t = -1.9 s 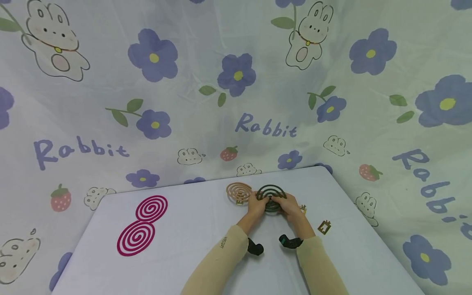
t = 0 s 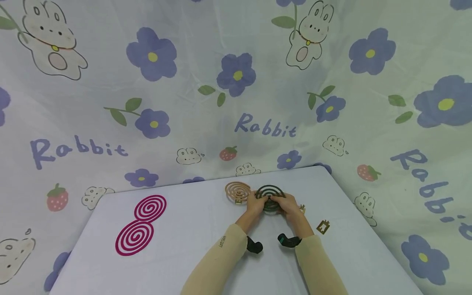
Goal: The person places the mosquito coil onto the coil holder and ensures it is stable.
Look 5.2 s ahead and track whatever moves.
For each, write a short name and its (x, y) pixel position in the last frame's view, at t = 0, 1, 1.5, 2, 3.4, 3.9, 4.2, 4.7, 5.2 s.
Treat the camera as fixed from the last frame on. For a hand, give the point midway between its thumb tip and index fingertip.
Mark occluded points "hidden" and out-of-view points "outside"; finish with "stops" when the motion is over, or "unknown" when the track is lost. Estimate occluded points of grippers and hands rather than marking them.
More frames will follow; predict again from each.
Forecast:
left hand: (261, 196) (258, 196) (256, 199) (255, 203) (228, 236) (201, 242) (177, 242) (146, 239) (127, 242)
right hand: (268, 198) (273, 198) (275, 202) (278, 207) (242, 228) (223, 233) (211, 233) (191, 229) (178, 232)

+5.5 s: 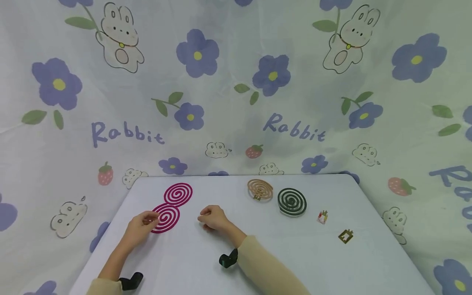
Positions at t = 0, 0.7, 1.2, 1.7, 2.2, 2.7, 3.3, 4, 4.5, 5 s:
magenta mosquito coil: (164, 218) (164, 218) (164, 218) (163, 218) (164, 218) (163, 218) (175, 215) (187, 215) (197, 215) (209, 206)
left hand: (151, 220) (141, 220) (141, 220) (145, 221) (146, 221) (146, 219) (156, 214) (168, 215) (180, 212) (190, 210)
right hand: (193, 219) (179, 223) (174, 222) (173, 223) (172, 225) (171, 222) (181, 215) (192, 213) (200, 210) (213, 203)

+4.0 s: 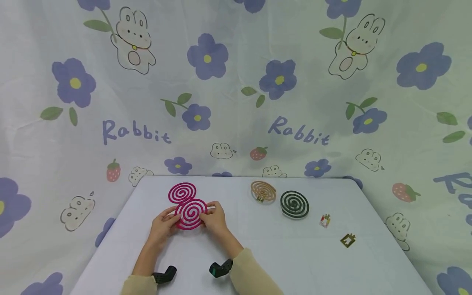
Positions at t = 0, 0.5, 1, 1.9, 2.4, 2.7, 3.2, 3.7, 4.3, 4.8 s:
magenta mosquito coil: (191, 213) (201, 214) (213, 205) (230, 206) (238, 208) (242, 211) (250, 215) (258, 217) (269, 219) (279, 220)
left hand: (172, 213) (184, 211) (194, 208) (213, 203) (222, 205) (227, 208) (237, 215) (246, 217) (256, 218) (267, 218)
right hand: (196, 211) (204, 209) (216, 202) (232, 205) (239, 211) (243, 215) (250, 218) (259, 218) (269, 221) (279, 222)

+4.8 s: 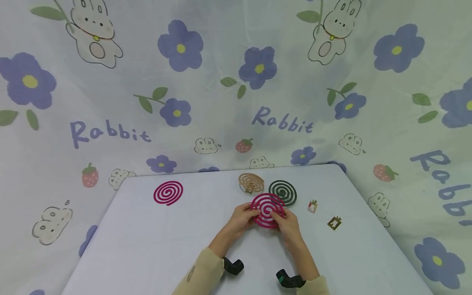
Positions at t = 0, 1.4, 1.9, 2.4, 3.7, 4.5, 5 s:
magenta mosquito coil: (268, 211) (296, 201) (307, 187) (314, 175) (317, 191) (317, 197) (317, 197)
left hand: (257, 209) (286, 198) (297, 185) (305, 173) (308, 186) (308, 193) (308, 194)
right hand: (268, 212) (298, 201) (311, 187) (318, 173) (321, 189) (320, 197) (319, 198)

